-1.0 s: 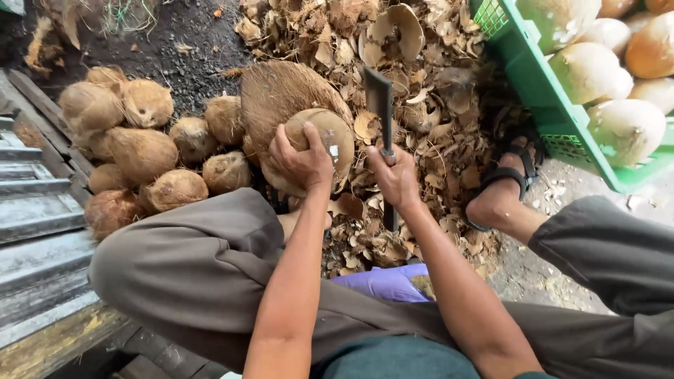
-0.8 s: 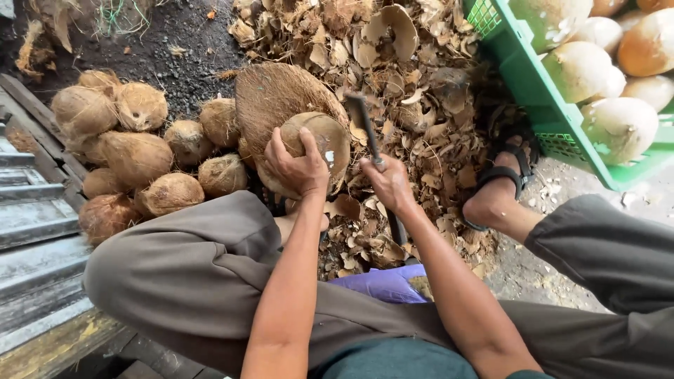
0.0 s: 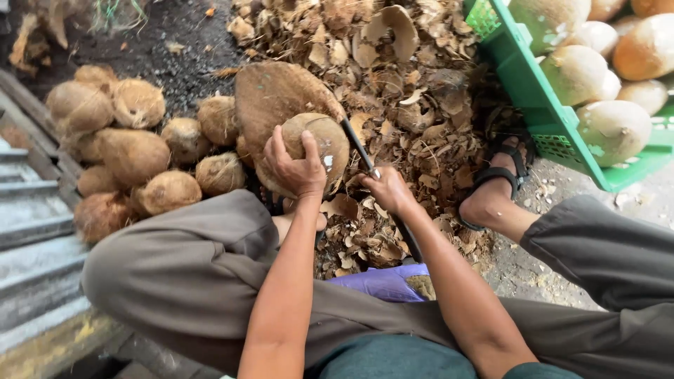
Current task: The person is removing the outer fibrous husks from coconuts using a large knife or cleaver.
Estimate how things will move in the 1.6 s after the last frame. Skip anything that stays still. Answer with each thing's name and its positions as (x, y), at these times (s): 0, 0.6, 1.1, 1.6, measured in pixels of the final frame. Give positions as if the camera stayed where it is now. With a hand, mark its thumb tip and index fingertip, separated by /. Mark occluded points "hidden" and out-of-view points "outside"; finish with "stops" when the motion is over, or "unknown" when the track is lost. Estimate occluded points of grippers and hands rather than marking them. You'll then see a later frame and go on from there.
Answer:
dark metal cleaver: (369, 166) (380, 169) (381, 145) (368, 165)
right hand: (355, 184)/(367, 196) (365, 172)/(369, 188) (360, 167)/(370, 186) (356, 173)/(365, 188)

